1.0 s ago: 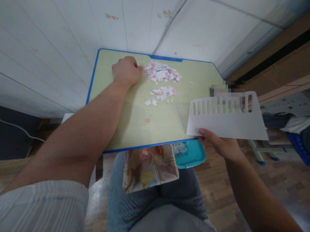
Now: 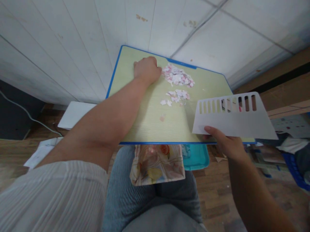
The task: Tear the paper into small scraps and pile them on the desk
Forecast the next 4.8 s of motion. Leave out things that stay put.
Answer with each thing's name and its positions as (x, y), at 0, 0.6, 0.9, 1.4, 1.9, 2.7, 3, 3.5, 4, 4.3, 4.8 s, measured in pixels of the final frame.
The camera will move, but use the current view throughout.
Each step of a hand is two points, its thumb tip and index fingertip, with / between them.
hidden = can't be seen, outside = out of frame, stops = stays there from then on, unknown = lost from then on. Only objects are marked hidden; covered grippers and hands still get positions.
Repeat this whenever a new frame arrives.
white slotted plastic divider: (232, 117) (228, 120) (235, 121) (207, 113) (204, 98) (196, 116) (189, 123) (178, 121) (174, 115) (177, 110) (194, 85)
left hand: (157, 70)/(157, 69) (165, 68)/(159, 71) (165, 67)/(160, 71) (159, 69)/(160, 70) (157, 71)/(159, 68) (151, 58)/(149, 63) (152, 59)/(156, 61) (150, 61)/(150, 66) (149, 78)/(150, 80) (152, 73)/(153, 75) (156, 70)/(157, 74)
right hand: (203, 126)/(209, 135) (198, 128)/(203, 137) (208, 131)/(215, 139) (185, 128)/(193, 141) (179, 116)/(187, 128) (177, 123)/(171, 127) (179, 133)/(185, 140) (181, 134)/(176, 136) (183, 130)/(172, 128) (185, 124)/(179, 123) (194, 103)/(183, 99)

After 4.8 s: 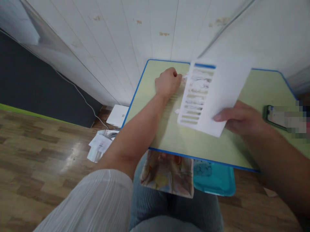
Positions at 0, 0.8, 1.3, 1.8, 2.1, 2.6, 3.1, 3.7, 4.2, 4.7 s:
white slotted plastic divider: (212, 95) (262, 82) (247, 83) (238, 89) (243, 88) (240, 89) (235, 83) (241, 88) stops
left hand: (177, 76)/(178, 80) (178, 78)/(180, 79) (180, 77)/(181, 78) stops
right hand: (209, 116)/(199, 109) (214, 93)/(218, 110) (201, 102)/(208, 118) (198, 110)/(205, 122) (200, 107)/(204, 119) (201, 109)/(209, 118) (196, 101)/(203, 114) (201, 109)/(205, 117) (199, 109)/(206, 120) (205, 112)/(213, 121)

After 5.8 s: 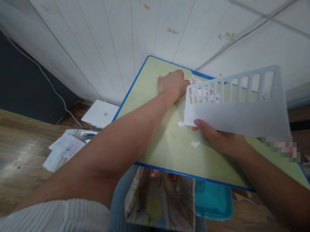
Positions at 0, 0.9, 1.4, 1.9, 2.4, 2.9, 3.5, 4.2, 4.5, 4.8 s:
white slotted plastic divider: (236, 106) (249, 104) (241, 107) (250, 98) (240, 98) (244, 99) (250, 102) (250, 105) (244, 107) (255, 98)
small bunch of white paper scraps: (196, 144) (196, 144) (196, 143) (199, 150) stops
right hand: (192, 125)/(196, 135) (201, 118)/(206, 132) (200, 127)/(210, 137) (208, 114)/(215, 125) (198, 111)/(202, 125) (203, 116)/(207, 128) (210, 122)/(220, 133) (213, 128)/(224, 138) (203, 126)/(214, 137) (205, 116)/(211, 127)

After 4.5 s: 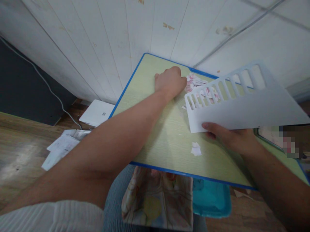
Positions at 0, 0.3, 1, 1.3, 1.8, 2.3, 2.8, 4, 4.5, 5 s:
white slotted plastic divider: (241, 103) (252, 94) (261, 91) (255, 94) (258, 93) (253, 98) (251, 98) (239, 103) (237, 105) (234, 107)
left hand: (180, 80)/(180, 79) (180, 80)/(180, 80) (179, 80)/(180, 79) (179, 80)/(181, 79) (180, 80)/(180, 79) (178, 80)/(178, 81) (176, 79)/(175, 82) stops
right hand: (200, 124)/(211, 135) (202, 113)/(209, 125) (214, 111)/(223, 120) (213, 114)/(223, 123) (212, 112)/(220, 121) (204, 116)/(214, 128) (208, 112)/(212, 124) (205, 118)/(214, 128) unknown

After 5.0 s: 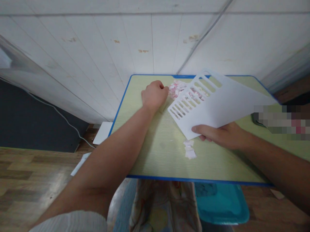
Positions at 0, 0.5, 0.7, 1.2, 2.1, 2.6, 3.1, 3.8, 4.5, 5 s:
white slotted plastic divider: (217, 104) (214, 104) (226, 98) (216, 106) (229, 89) (228, 90) (224, 92) (223, 94) (228, 97) (224, 95)
right hand: (190, 127)/(202, 135) (189, 127)/(201, 137) (191, 122)/(202, 133) (191, 137)/(203, 143) (194, 111)/(203, 123) (194, 112)/(200, 125) (192, 114)/(202, 126) (192, 114)/(204, 126) (192, 123)/(207, 135) (190, 117)/(200, 129)

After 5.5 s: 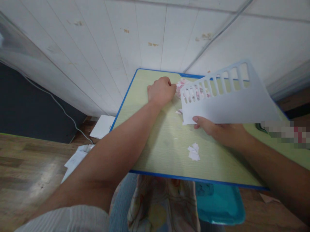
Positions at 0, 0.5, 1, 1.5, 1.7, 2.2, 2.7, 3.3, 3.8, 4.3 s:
white slotted plastic divider: (230, 99) (222, 108) (247, 89) (245, 88) (240, 89) (238, 90) (222, 90) (240, 106) (235, 97) (231, 99)
left hand: (171, 87)/(172, 87) (171, 87)/(172, 88) (170, 87)/(171, 89) (170, 87)/(170, 88) (169, 87)/(170, 88) (168, 86)/(168, 88) (165, 87)/(165, 90) (149, 125)/(148, 114) (152, 106)/(147, 97) (155, 88)/(154, 84)
right hand: (192, 119)/(199, 130) (195, 131)/(209, 139) (207, 109)/(213, 120) (207, 108)/(213, 119) (204, 109)/(212, 119) (204, 109)/(212, 116) (201, 106)/(204, 109) (216, 110)/(214, 107) (211, 98)/(210, 97) (206, 114)/(211, 122)

